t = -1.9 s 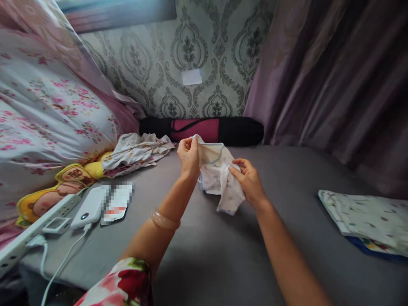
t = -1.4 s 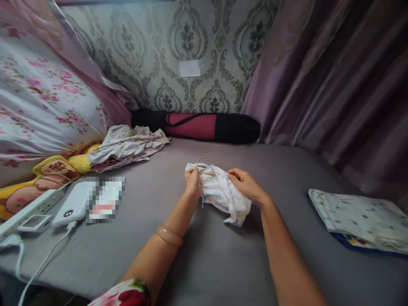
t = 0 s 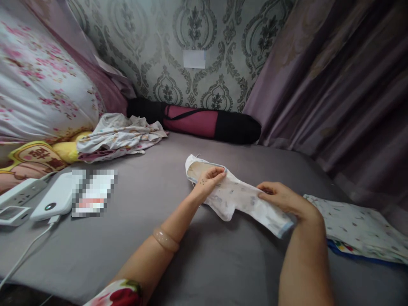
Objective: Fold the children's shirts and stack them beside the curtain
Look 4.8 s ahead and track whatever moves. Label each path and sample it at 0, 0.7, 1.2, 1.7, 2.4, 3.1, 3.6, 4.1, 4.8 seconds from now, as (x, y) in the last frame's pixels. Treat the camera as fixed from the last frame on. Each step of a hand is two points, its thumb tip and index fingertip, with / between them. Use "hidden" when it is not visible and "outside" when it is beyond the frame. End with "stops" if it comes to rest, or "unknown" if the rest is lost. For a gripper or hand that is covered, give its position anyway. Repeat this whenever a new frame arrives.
white baby shirt with blue trim: (228, 194) (224, 192) (215, 192) (221, 193) (222, 181) (228, 158) (230, 156) (224, 150) (228, 170)
left hand: (227, 173)/(226, 172) (215, 172)/(224, 168) (188, 165)/(201, 159) (196, 168)/(199, 169) (197, 136)/(190, 136) (195, 127)/(192, 130) (205, 119)/(203, 123) (200, 119)/(198, 123) (197, 137)/(197, 142)
right hand: (255, 194)/(253, 195) (230, 180)/(231, 188) (225, 189)/(223, 196) (231, 189)/(229, 197) (263, 164)/(257, 165) (272, 141)/(264, 146) (273, 135)/(264, 138) (263, 136)/(259, 138) (266, 150)/(262, 151)

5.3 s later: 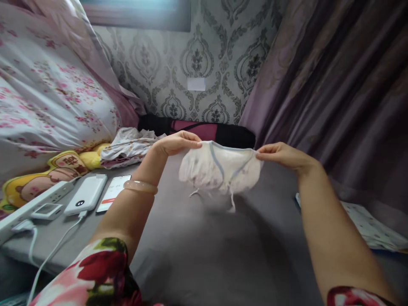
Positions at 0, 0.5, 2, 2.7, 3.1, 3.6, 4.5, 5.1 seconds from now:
white baby shirt with blue trim: (221, 168) (225, 153) (216, 204) (214, 194) (213, 186) (213, 187) (216, 184) (216, 181)
right hand: (255, 153)/(253, 158) (253, 142)/(253, 143) (243, 167)/(242, 170) (234, 171)/(234, 173) (232, 165)/(232, 167) (227, 164)/(227, 165) (255, 184)/(259, 188) (263, 175)/(263, 176)

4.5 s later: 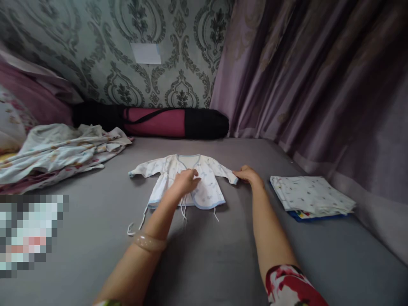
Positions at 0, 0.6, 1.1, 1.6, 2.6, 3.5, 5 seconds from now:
left hand: (197, 178)/(196, 177) (195, 186)/(196, 181) (198, 186)/(197, 182) (153, 165)/(156, 163) (148, 173)/(143, 175) (129, 162)/(126, 159) (169, 196)/(174, 193)
right hand: (231, 172)/(236, 176) (239, 162)/(239, 163) (243, 166)/(239, 160) (225, 166)/(226, 162) (227, 165)/(227, 161) (227, 166)/(226, 162) (195, 194)/(192, 186)

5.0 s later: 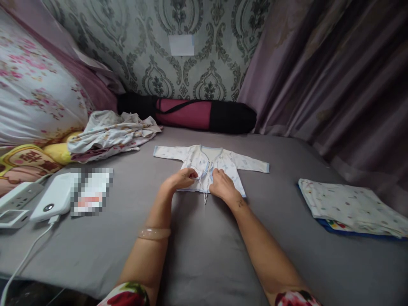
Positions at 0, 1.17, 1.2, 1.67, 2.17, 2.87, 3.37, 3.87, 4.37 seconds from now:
left hand: (193, 183)/(197, 180) (209, 172)/(206, 179) (210, 174)/(207, 181) (206, 189)/(205, 192) (185, 180)/(175, 185) (186, 183)/(179, 182) unknown
right hand: (216, 184)/(214, 176) (219, 163)/(217, 158) (218, 163)/(216, 158) (210, 171)/(206, 165) (235, 171)/(234, 175) (235, 192)/(233, 183) (242, 197)/(238, 191) (243, 170)/(238, 167) (242, 168)/(238, 168)

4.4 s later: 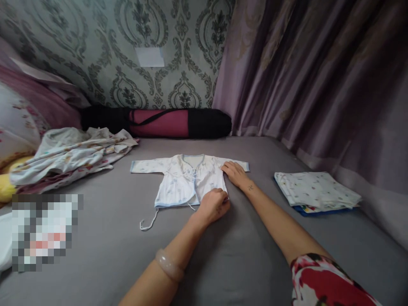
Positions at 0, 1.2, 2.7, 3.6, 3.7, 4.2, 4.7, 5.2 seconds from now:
left hand: (227, 201)/(226, 203) (168, 183)/(170, 178) (165, 182)/(165, 178) (193, 185)/(194, 186) (192, 184)/(193, 185) (196, 183)/(194, 183) (189, 182)/(189, 180) (189, 183)/(189, 180)
right hand: (224, 171)/(221, 171) (192, 167)/(192, 167) (197, 146)/(192, 146) (203, 166)/(200, 164) (203, 166)/(200, 164) (202, 165)/(199, 164) (202, 164)/(199, 163) (197, 166)/(197, 166)

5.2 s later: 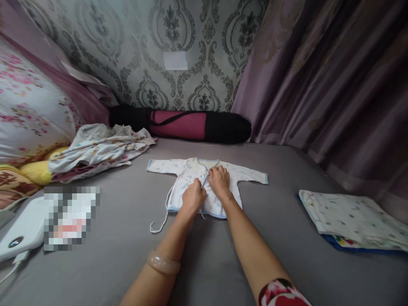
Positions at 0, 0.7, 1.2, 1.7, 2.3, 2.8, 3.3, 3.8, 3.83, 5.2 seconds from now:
left hand: (202, 189)/(201, 186) (202, 194)/(201, 187) (201, 194)/(200, 187) (201, 193)/(201, 187) (196, 179)/(201, 176) (203, 176)/(206, 173) (202, 178)/(206, 174) (200, 177)/(204, 171) (201, 177)/(204, 172) (212, 200)/(207, 175)
right hand: (211, 172)/(210, 171) (215, 174)/(217, 167) (208, 207)/(207, 190) (205, 233)/(198, 228) (207, 174)/(209, 175) (209, 174)/(208, 177) (210, 173)/(206, 176) (207, 174)/(208, 174) (207, 174)/(208, 173) (212, 166)/(216, 160)

